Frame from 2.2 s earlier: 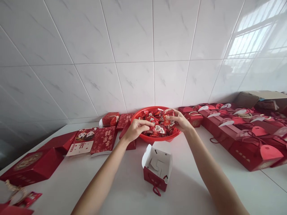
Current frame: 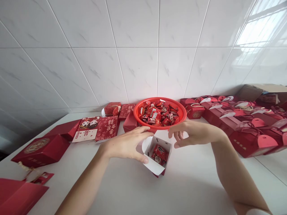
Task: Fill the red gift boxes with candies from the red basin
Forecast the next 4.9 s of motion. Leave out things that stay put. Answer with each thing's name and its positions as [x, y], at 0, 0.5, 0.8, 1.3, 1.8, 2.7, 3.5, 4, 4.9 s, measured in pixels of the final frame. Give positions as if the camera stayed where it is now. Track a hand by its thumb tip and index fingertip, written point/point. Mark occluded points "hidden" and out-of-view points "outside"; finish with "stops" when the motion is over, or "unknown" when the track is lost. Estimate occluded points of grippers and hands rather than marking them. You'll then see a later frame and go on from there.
small red gift box with cord handles: [157, 157] [159, 158] [159, 157] [158, 162] [161, 160] [160, 160] [165, 154] [177, 152] [209, 119]
left hand: [149, 163]/[155, 135] [151, 155]/[152, 143] [151, 154]/[154, 134] [155, 156]/[158, 139] [161, 148]/[167, 139] [161, 153]/[163, 145] [159, 128]/[163, 120] [187, 133]/[187, 117] [170, 158]/[170, 159]
right hand: [172, 147]/[170, 141] [171, 160]/[183, 158] [170, 155]/[171, 143] [176, 187]/[162, 160] [167, 160]/[163, 140] [174, 141]/[177, 146] [165, 133]/[171, 135] [171, 127]/[173, 131] [209, 104]/[213, 109]

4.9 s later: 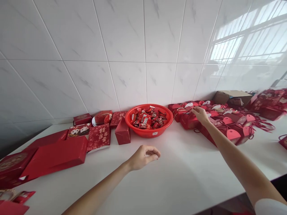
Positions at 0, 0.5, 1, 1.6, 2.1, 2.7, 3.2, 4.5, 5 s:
red gift box with wedding couple picture and scalloped top: [122, 132] [122, 132] [127, 125] [131, 117] [150, 161] [168, 171] [151, 158] [153, 152] [150, 144]
left hand: [159, 157]/[160, 158] [145, 140]/[146, 140] unknown
right hand: [190, 108]/[193, 111] [189, 109]/[191, 111] [172, 108]/[171, 108] [152, 105]/[148, 109] [148, 131]/[148, 133] [173, 150]/[158, 155] [170, 159]/[154, 150] [161, 120]/[159, 118] [161, 106]/[162, 109]

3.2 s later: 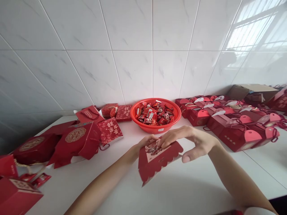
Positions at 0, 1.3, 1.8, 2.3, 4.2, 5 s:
red gift box with wedding couple picture and scalloped top: [158, 158] [159, 151] [156, 142] [154, 141] stops
left hand: [161, 141]/[168, 150] [162, 128]/[154, 134] [157, 123]/[154, 128] [162, 123]/[165, 121] unknown
right hand: [181, 163]/[161, 151] [167, 115]/[166, 114] [169, 100]/[170, 104] [171, 101]/[172, 103] [170, 105]/[171, 102] [168, 102]/[169, 102]

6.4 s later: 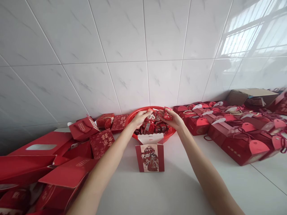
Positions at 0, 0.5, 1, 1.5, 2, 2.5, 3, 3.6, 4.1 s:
red gift box with wedding couple picture and scalloped top: [151, 155] [151, 155] [151, 155] [151, 155] [152, 157] [152, 157] [151, 157] [152, 155] [151, 138]
handful of red candy packets: [166, 115] [162, 112] [166, 111] [166, 113] [158, 127] [155, 129] [152, 136] hidden hidden
orange-red wrapped candy: [150, 112] [146, 106] [144, 118] hidden hidden hidden hidden hidden hidden
left hand: [154, 110]/[153, 113] [151, 104]/[152, 106] [146, 120]/[148, 120] [149, 140]/[151, 138] [150, 147]/[152, 136] [149, 149]/[152, 137] [151, 150]/[153, 137] [148, 147]/[152, 137] [142, 124]/[139, 108]
right hand: [164, 109]/[165, 109] [157, 109]/[156, 108] [161, 113]/[161, 110] [162, 115]/[161, 111] [151, 133]/[150, 128] [147, 136]/[152, 132] [150, 136]/[147, 139] [156, 126]/[156, 124] [155, 124]/[151, 123]

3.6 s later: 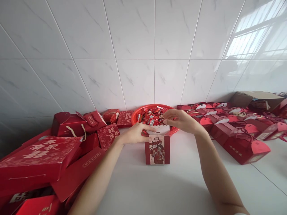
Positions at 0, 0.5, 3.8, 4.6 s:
red gift box with wedding couple picture and scalloped top: [157, 148] [158, 132] [271, 143] [271, 143]
left hand: [154, 140]/[157, 132] [150, 118]/[147, 104] [141, 136]/[148, 133] [150, 142]/[150, 128]

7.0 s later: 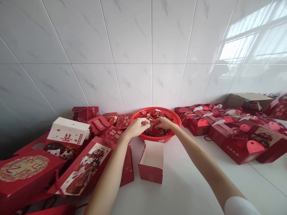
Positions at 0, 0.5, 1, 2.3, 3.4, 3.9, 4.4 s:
small red wrapped candy: hidden hidden hidden hidden hidden [163, 123] [165, 114]
left hand: [151, 125]/[150, 125] [147, 117]/[146, 110] [147, 120]/[150, 115] [147, 119]/[150, 115] [150, 115]/[150, 117] stops
right hand: [156, 126]/[158, 125] [160, 119]/[158, 115] [173, 128]/[170, 128] [162, 116]/[165, 116] [162, 125]/[159, 124] [164, 127]/[162, 125] [161, 115]/[164, 113]

